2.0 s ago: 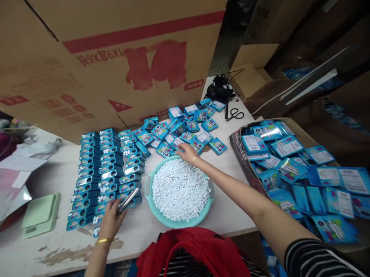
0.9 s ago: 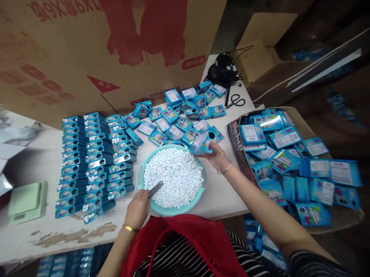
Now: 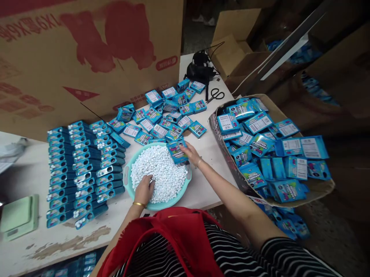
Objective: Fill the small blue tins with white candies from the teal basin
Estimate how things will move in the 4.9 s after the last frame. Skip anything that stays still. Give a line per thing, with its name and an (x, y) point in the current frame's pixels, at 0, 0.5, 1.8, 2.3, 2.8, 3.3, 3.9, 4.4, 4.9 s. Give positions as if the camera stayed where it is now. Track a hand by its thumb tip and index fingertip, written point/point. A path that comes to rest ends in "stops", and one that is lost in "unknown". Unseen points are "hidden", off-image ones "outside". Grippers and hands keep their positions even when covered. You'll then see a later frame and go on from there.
narrow metal scoop: (151, 180) (151, 181) (159, 179) (147, 183) (155, 178) (158, 178) (144, 186) (157, 180) (158, 179)
small blue tin: (177, 152) (159, 168) (168, 173) (176, 167) (181, 166) (170, 173) (177, 167) (182, 166) (171, 173)
left hand: (153, 182)/(153, 177) (153, 182)/(154, 179) (150, 186)/(152, 187) (145, 188)/(147, 185) (151, 186)/(151, 180) (150, 186)/(151, 183) (140, 191)/(141, 188) (152, 186)/(152, 182) (153, 187)/(154, 179)
right hand: (180, 149)/(176, 145) (163, 164)/(161, 164) (177, 176)/(171, 169) (183, 172)/(180, 163) (186, 171)/(184, 163) (179, 177)/(173, 169) (184, 173)/(180, 164) (186, 172)/(185, 163) (180, 177)/(173, 168)

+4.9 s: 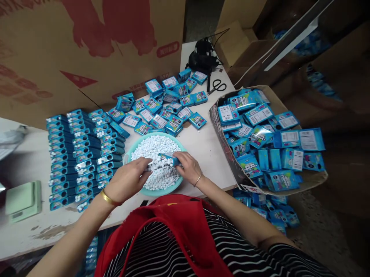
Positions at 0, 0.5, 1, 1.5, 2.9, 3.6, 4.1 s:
narrow metal scoop: (156, 165) (149, 161) (154, 167) (153, 167) (95, 197) (103, 193) (132, 181)
small blue tin: (168, 160) (170, 160) (178, 153) (178, 155) (101, 201) (106, 192) (106, 192)
small blue tin: (120, 130) (120, 130) (120, 130) (120, 130) (120, 130) (120, 132) (160, 142)
left hand: (150, 172)/(152, 165) (139, 172)/(141, 168) (153, 172)/(156, 167) (148, 173)/(149, 167) (100, 206)/(98, 201) (101, 201)/(95, 194) (126, 188)/(129, 184)
right hand: (177, 165)/(171, 155) (177, 164)/(172, 156) (180, 160)/(181, 151) (183, 161)/(181, 152) (148, 158)/(149, 151) (119, 136)/(118, 128) (161, 141)/(163, 133)

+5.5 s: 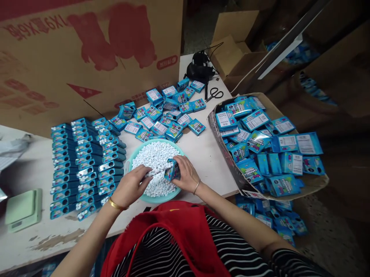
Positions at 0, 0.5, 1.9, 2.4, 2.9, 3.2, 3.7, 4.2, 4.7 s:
narrow metal scoop: (157, 172) (158, 168) (160, 169) (156, 173) (152, 176) (150, 178) (158, 173) (156, 171) hidden
small blue tin: (172, 171) (169, 171) (169, 171) (173, 170) (177, 170) (179, 170) (171, 173) (168, 172) (179, 166)
left hand: (152, 177)/(153, 172) (145, 177)/(146, 175) (149, 176)/(150, 177) unknown
right hand: (173, 177)/(172, 159) (171, 179)/(170, 160) (171, 178)/(170, 160) (172, 158)/(168, 141) (166, 162)/(164, 139) (174, 181)/(182, 159) (172, 180)/(173, 160) (169, 180)/(169, 161) (175, 175)/(181, 155)

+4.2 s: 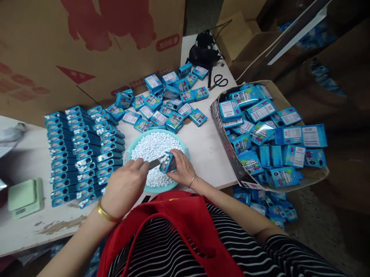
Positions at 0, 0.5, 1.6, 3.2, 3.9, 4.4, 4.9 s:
narrow metal scoop: (156, 162) hidden (158, 161) (154, 170) (55, 220) (91, 198) (123, 179)
small blue tin: (168, 163) (179, 157) (167, 164) (153, 182) (61, 220) (63, 215) (65, 211)
small blue tin: (115, 112) (115, 112) (115, 112) (115, 112) (115, 112) (114, 115) (125, 110)
left hand: (146, 171)/(148, 169) (154, 167)/(155, 164) (145, 168)/(146, 169) (155, 187)/(148, 179) (52, 230)/(51, 223) unknown
right hand: (169, 171)/(169, 152) (175, 166)/(182, 146) (163, 173)/(168, 152) (152, 190)/(152, 169) (149, 158)/(149, 150) (118, 123)/(106, 111) (128, 122)/(120, 101)

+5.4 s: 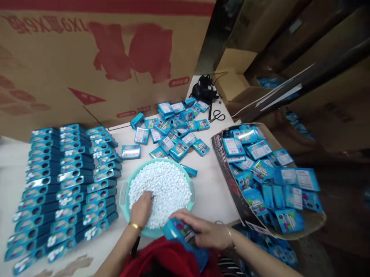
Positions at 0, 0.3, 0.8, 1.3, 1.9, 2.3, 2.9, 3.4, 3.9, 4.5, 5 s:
narrow metal scoop: (153, 196) (153, 201) (161, 202) (168, 204) (145, 200) (158, 198) (170, 205) (147, 199) (162, 197) (172, 203) (144, 198)
small blue tin: (184, 240) (201, 234) (194, 193) (178, 195) (185, 192) (191, 190) (180, 196) (185, 193) (192, 189) (181, 196) (189, 192)
left hand: (149, 202)/(152, 198) (155, 202)/(156, 197) (155, 209)/(155, 201) (162, 213)/(162, 205) (139, 207)/(141, 204) (161, 200)/(161, 195) (164, 214)/(163, 209) (141, 208)/(141, 205) (161, 201)/(162, 195) (165, 213)/(164, 211) (139, 205)/(139, 204)
right hand: (195, 256)/(170, 223) (207, 229)/(195, 197) (199, 200)/(195, 189) (188, 202)/(179, 191) (191, 199)/(186, 188) (192, 196)/(193, 185) (190, 202)/(181, 191) (192, 200)/(186, 189) (192, 195)/(194, 185) (188, 202)/(179, 190) (192, 198)/(188, 186)

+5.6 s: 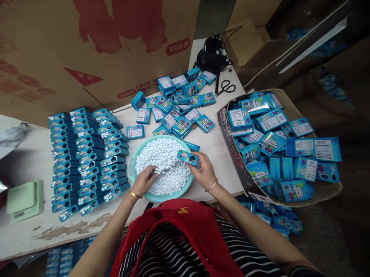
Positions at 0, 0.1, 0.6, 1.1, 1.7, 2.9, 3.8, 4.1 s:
narrow metal scoop: (161, 169) (162, 169) (167, 173) (165, 164) (116, 104) hidden (164, 168) (169, 165)
small blue tin: (188, 158) (188, 158) (174, 168) (165, 170) (115, 108) (123, 113) stops
small blue tin: (135, 132) (135, 132) (135, 132) (135, 132) (128, 135) (176, 163) (180, 161) (176, 163)
left hand: (158, 174)/(158, 170) (156, 175)/(156, 170) (157, 180)/(158, 179) (156, 178)/(157, 162) (114, 111)/(113, 106) (159, 173)/(161, 169) (159, 174)/(161, 166) (157, 171)/(165, 162)
right hand: (188, 163)/(190, 154) (189, 163)/(190, 155) (181, 172)/(174, 163) (162, 174)/(160, 163) (128, 143)/(122, 125) (176, 156)/(174, 150) (185, 167)/(180, 157) (182, 169)/(176, 159)

